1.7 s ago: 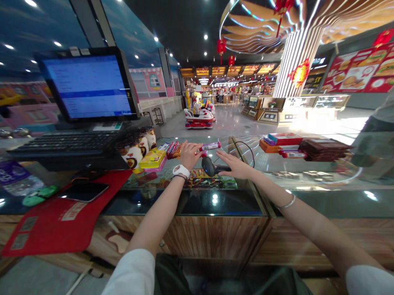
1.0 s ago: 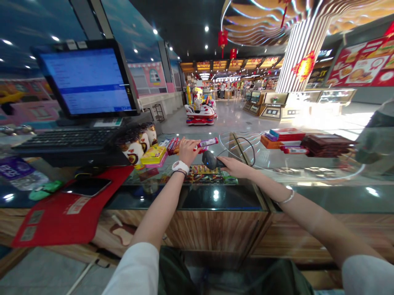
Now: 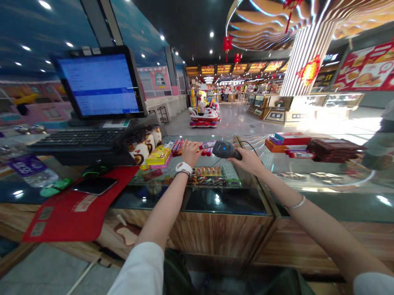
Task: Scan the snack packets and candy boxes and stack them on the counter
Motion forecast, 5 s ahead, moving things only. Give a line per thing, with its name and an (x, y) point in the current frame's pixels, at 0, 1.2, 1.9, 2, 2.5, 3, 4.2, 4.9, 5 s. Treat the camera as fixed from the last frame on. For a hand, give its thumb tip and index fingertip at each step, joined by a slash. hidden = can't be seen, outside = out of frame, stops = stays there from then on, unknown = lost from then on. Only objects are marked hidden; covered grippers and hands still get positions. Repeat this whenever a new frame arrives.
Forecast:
black handheld barcode scanner: (227, 151) (219, 166) (223, 162) stops
purple and white candy stick pack: (209, 145) (210, 144) (219, 145) (221, 145) (247, 138) (289, 149) (307, 152) stops
left hand: (202, 149)/(203, 144) (203, 149)/(203, 144) (210, 149)/(212, 143) (212, 148)/(214, 142) (237, 144)/(236, 136) (277, 154)/(274, 152) (294, 159)/(294, 153) stops
right hand: (227, 158)/(231, 154) (224, 174)/(219, 165) (231, 156)/(226, 145) (232, 155)/(227, 144) (253, 153)/(250, 140) (294, 165)/(289, 152) (309, 164)/(307, 154) stops

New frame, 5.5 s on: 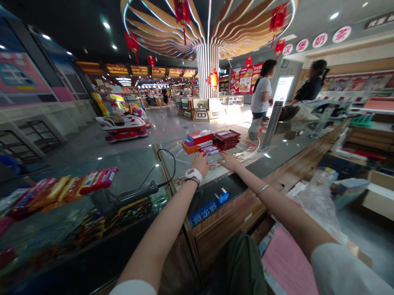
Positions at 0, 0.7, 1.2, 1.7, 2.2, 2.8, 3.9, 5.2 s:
purple and white candy stick pack: (109, 176) (109, 176) (109, 176) (109, 176) (109, 176) (115, 183) (103, 178) (109, 174)
left hand: (207, 162)/(208, 158) (209, 163)/(209, 157) (196, 171)/(196, 161) (121, 185)/(123, 173) (103, 188)/(108, 180) (109, 192)/(116, 188) (96, 184)/(102, 175) (97, 184)/(97, 178)
right hand: (219, 161)/(217, 153) (220, 161)/(218, 151) (207, 165)/(203, 152) (156, 181)/(144, 171) (127, 184)/(109, 176) (129, 185)/(111, 184) (108, 178)/(102, 174) (119, 184)/(110, 166)

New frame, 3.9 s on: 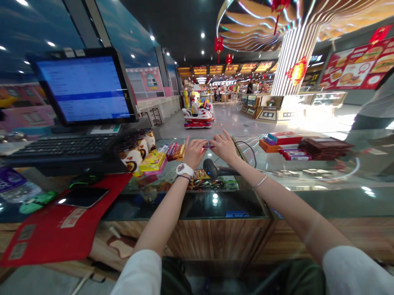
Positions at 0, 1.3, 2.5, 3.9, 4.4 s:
black handheld barcode scanner: (214, 169) (214, 169) (218, 152) (217, 159) (217, 166)
left hand: (205, 149)/(208, 144) (206, 149)/(206, 145) (200, 150)/(201, 147) stops
right hand: (212, 147)/(208, 143) (220, 153)/(218, 139) (221, 159)/(221, 154) (221, 168)/(219, 158) (222, 177)/(219, 166)

